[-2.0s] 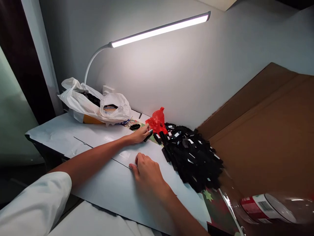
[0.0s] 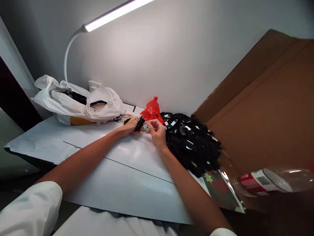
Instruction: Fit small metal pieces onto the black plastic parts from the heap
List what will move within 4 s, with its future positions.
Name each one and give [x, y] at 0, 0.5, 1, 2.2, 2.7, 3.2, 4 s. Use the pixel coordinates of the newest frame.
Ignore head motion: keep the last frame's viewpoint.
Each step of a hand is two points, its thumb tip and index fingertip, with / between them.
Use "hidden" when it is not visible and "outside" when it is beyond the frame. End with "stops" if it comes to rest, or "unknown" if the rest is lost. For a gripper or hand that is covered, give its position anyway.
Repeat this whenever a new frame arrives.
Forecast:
right hand: [147, 124]/[148, 126] [147, 124]/[147, 126] [147, 125]/[147, 128] [148, 122]/[154, 119] [156, 119]/[154, 118] [150, 120]/[154, 118] [154, 122]/[154, 122]

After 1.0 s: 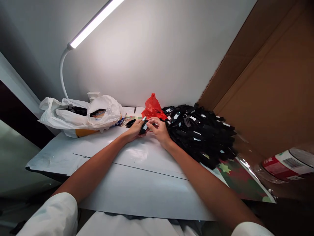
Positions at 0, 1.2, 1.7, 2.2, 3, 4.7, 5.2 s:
right hand: [146, 123]/[147, 126] [147, 119]/[153, 115] [157, 114]/[155, 114] [151, 117]/[155, 114] [156, 118]/[155, 118] unknown

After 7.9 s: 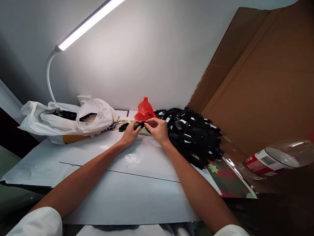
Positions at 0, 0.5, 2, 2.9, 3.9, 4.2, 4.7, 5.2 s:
black plastic part with white label: [139, 125] [141, 127] [140, 129] [138, 128] [138, 126] [139, 129] stops
left hand: [143, 127]/[142, 126] [142, 129]/[143, 127] [146, 126]/[143, 133] [145, 126]/[137, 135] [143, 124]/[136, 132] [142, 126]/[135, 134] stops
right hand: [144, 123]/[145, 123] [144, 124]/[147, 124] [143, 121]/[141, 124] [140, 123]/[139, 128] [148, 115]/[143, 126] [143, 119]/[148, 131] [144, 122]/[152, 132] [142, 123]/[152, 131]

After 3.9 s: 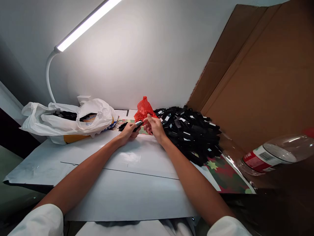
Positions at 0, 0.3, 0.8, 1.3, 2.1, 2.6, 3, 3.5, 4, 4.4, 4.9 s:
black plastic part with white label: [138, 125] [138, 129] [139, 130] [139, 130] [141, 133] [135, 138] [135, 138] [136, 131] [138, 137] [138, 138] [143, 131]
left hand: [142, 123]/[136, 131] [142, 125]/[134, 133] [143, 127]/[134, 134] [142, 129]/[132, 134] [144, 135]/[140, 132] [136, 133]/[138, 137] [136, 136]/[137, 137] [139, 129]/[132, 133] [142, 133]/[141, 139] [142, 134]/[141, 140] [147, 128]/[144, 132]
right hand: [147, 114]/[143, 125] [143, 119]/[148, 130] [143, 121]/[151, 131] [141, 122]/[151, 130] [144, 117]/[147, 128] [128, 126]/[125, 124] [126, 126]/[127, 124] [140, 124]/[143, 123] [143, 135]/[145, 136] [143, 138]/[142, 140] [146, 131]/[144, 128]

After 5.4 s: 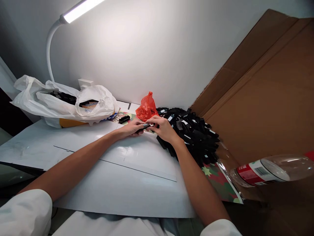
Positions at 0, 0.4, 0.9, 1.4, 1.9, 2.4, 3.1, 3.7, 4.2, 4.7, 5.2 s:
black plastic part with white label: [144, 127] [142, 123] [142, 126] [142, 127] [143, 127] [141, 118] [142, 123] [142, 126] [142, 126] [142, 125] [139, 124]
left hand: [151, 124]/[147, 132] [147, 121]/[141, 129] [148, 125]/[139, 131] [148, 126]/[143, 133] [149, 125]/[146, 133] [144, 121]/[141, 118] [146, 122]/[143, 123] [147, 125]/[148, 127] [149, 125]/[143, 127] [148, 125]/[143, 126] [144, 122]/[141, 124]
right hand: [147, 127]/[144, 125] [146, 119]/[146, 125] [146, 118]/[151, 131] [144, 120]/[152, 132] [145, 121]/[149, 133] [144, 119]/[153, 130] [151, 113]/[151, 126] [146, 120]/[155, 131] [143, 122]/[155, 130] [145, 120]/[154, 131] [144, 120]/[146, 122]

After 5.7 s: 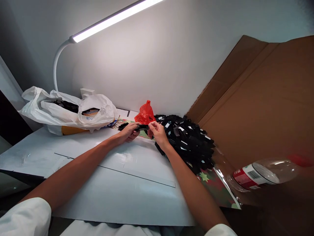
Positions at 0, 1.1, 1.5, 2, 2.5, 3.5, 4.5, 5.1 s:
black plastic part: [123, 127] [123, 127] [123, 127] [123, 127] [123, 127] [145, 114] [137, 133] [138, 132]
left hand: [142, 127]/[141, 128] [138, 123]/[143, 126] [137, 124]/[138, 126] [136, 129]/[133, 132] unknown
right hand: [147, 123]/[149, 128] [175, 114]/[173, 119] [134, 138]/[137, 143] [114, 122]/[119, 128] [98, 121]/[97, 124] [143, 118]/[143, 114] [122, 174]/[122, 170] [122, 170]/[123, 165]

